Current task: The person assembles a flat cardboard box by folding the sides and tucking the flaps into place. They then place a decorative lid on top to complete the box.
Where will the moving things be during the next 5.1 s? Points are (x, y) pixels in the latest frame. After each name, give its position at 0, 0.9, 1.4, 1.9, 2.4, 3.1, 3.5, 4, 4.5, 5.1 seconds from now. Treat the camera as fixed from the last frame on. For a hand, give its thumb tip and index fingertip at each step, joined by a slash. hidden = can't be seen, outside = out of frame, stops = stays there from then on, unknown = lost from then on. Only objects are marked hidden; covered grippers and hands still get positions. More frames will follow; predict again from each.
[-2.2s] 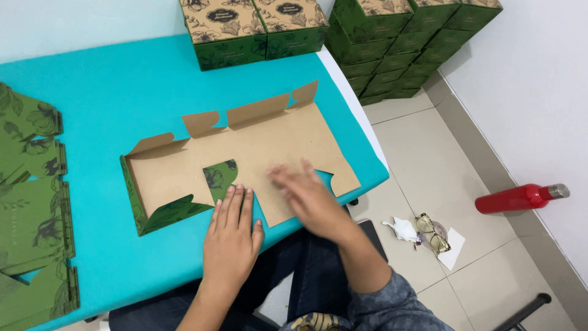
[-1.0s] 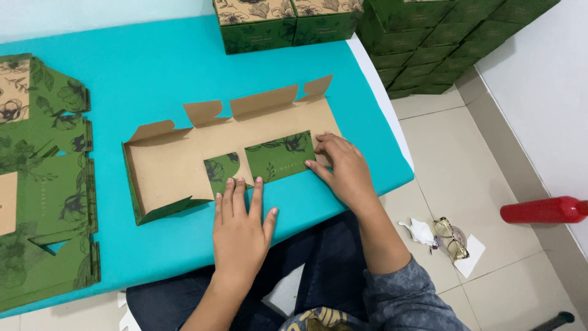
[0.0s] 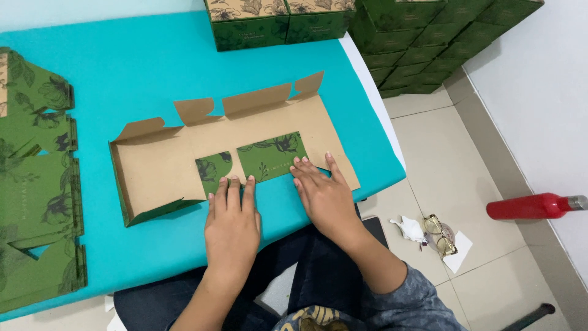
left hand: (251, 205)/(250, 179) (318, 202)/(308, 169) (315, 197)/(309, 165) (314, 198)/(309, 165) (316, 190)/(315, 163) (316, 191)/(314, 164) (317, 191)/(309, 162) (316, 189)/(304, 153) (316, 189)/(317, 162) (302, 187)/(302, 154)
right hand: (293, 179)/(290, 167) (318, 178)/(308, 165) (354, 168)/(349, 154) (344, 156)/(343, 152) (328, 155)/(342, 128) (326, 167)/(326, 148) (328, 160)/(344, 130) (346, 138)/(323, 155) (315, 101)/(307, 79) (301, 101)/(281, 79)

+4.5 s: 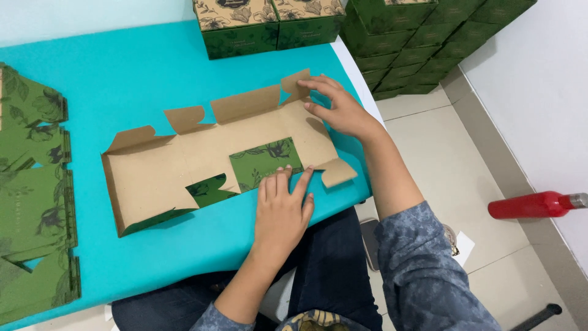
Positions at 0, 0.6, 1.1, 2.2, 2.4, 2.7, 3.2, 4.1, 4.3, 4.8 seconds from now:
green floral cardboard box with hinged lid: (223, 152) (222, 152) (217, 151) (216, 153) (211, 154) (212, 154) (213, 154) (208, 153) (207, 152) (204, 150)
left hand: (310, 195)/(311, 167) (295, 192)/(294, 160) (311, 193)/(294, 147) (269, 164)/(271, 167) (267, 162)/(277, 162) (268, 168)/(276, 161) (269, 168)/(275, 164) (265, 152)/(273, 153) (266, 163)/(277, 164) (263, 161)/(273, 162)
right hand: (307, 107)/(298, 84) (292, 106)/(272, 86) (287, 90)/(268, 83) (305, 157)/(300, 145) (308, 157)/(295, 147) (310, 155)/(295, 148) (307, 156)/(293, 152) (299, 151)/(287, 147) (301, 150)/(288, 146) (301, 157)/(289, 153)

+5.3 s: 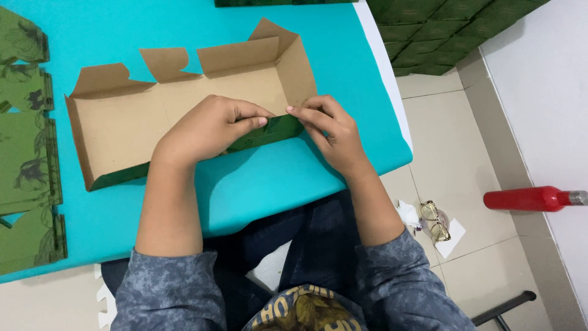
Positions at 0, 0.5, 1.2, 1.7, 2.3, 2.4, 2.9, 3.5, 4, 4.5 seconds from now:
green floral cardboard box with hinged lid: (195, 107) (195, 112) (194, 114) (195, 116) (194, 117) (194, 115) (193, 108) (192, 95) (193, 88) (191, 84)
left hand: (261, 120)/(271, 121) (263, 123)/(273, 130) (263, 124)/(272, 132) (269, 133)/(272, 128) (194, 175)/(159, 152) (185, 169)/(179, 153) (212, 148)/(211, 154) (236, 136)/(232, 142) (240, 136)/(237, 142) (242, 135)/(242, 139)
right hand: (301, 113)/(289, 108) (294, 114)/(289, 110) (287, 122)/(282, 113) (294, 127)/(283, 116) (298, 127)/(282, 117) (299, 126)/(283, 117) (290, 128)/(278, 122) (288, 126)/(276, 126) (285, 126)/(272, 126) (279, 125)/(267, 124)

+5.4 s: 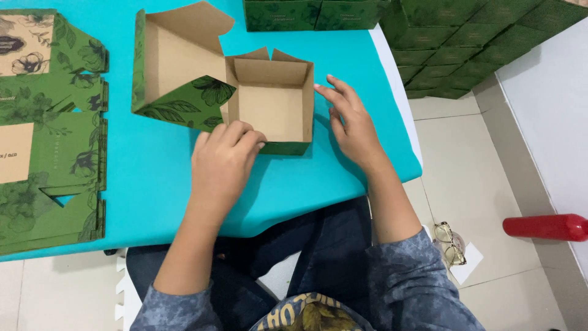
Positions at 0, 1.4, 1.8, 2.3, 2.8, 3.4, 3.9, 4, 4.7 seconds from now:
green floral cardboard box with hinged lid: (234, 87) (272, 75) (274, 78) stops
left hand: (260, 142)/(259, 142) (258, 143)/(251, 134) (247, 135)/(243, 127) (246, 134)/(244, 124) (248, 135)/(245, 125) (248, 135)/(243, 123) (247, 136)/(246, 125) (248, 136)/(246, 125) (247, 137)/(232, 132)
right hand: (334, 109)/(315, 86) (272, 129)/(275, 125) (278, 125)/(276, 119) (279, 124)/(277, 121) (276, 129)/(270, 120) (281, 126)/(267, 118) (275, 129)/(263, 120) (275, 129)/(263, 121) (280, 133)/(262, 120)

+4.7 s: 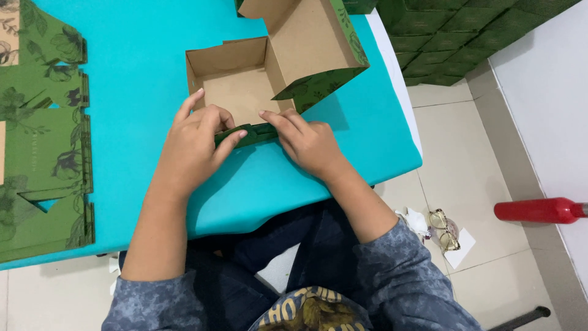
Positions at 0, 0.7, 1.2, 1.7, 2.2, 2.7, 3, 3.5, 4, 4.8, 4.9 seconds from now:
green floral cardboard box with hinged lid: (273, 69) (271, 70) (271, 70) (269, 69) (268, 69) (246, 82) (248, 84) (248, 83) (251, 106) (247, 113) (246, 112)
left hand: (244, 132)/(228, 126) (237, 127)/(223, 126) (248, 134)/(230, 133) (260, 136)/(248, 126) (260, 141)/(247, 122) (130, 91)/(129, 69) (153, 86)/(160, 60) (167, 42)/(185, 22) (190, 103)/(203, 92) (177, 110)/(188, 100) (175, 108)/(187, 100)
right hand: (278, 126)/(259, 113) (279, 126)/(262, 118) (282, 124)/(263, 117) (281, 124)/(262, 120) (273, 127)/(260, 125) (299, 105)/(290, 116) (316, 95)/(303, 98) (320, 22)/(289, 17) (302, 91)/(295, 48) (309, 91)/(297, 58) (310, 91)/(298, 58)

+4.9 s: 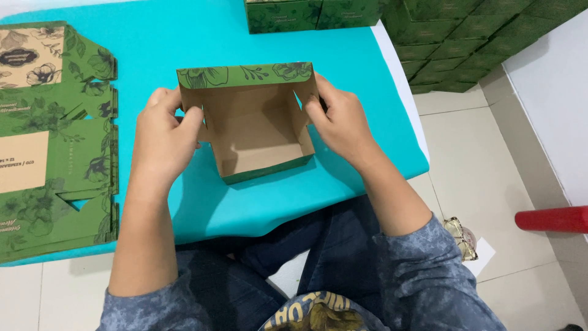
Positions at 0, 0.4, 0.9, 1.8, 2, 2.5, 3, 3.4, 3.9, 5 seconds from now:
green floral cardboard box with hinged lid: (254, 120) (255, 118) (255, 119) (261, 131) stops
left hand: (191, 117)/(202, 110) (185, 114)/(200, 108) (186, 117)/(200, 105) (203, 140)/(199, 96) (202, 144)/(200, 98) (207, 144)/(203, 101) (228, 147)/(198, 90) (215, 173)/(219, 129) (221, 166)/(217, 151) (229, 174)/(226, 166)
right hand: (313, 100)/(301, 70) (316, 96)/(302, 71) (315, 100)/(302, 74) (310, 126)/(297, 90) (310, 130)/(298, 92) (308, 133)/(299, 94) (310, 137)/(299, 98) (314, 146)/(302, 110) (311, 143)/(308, 135) (309, 152)/(305, 146)

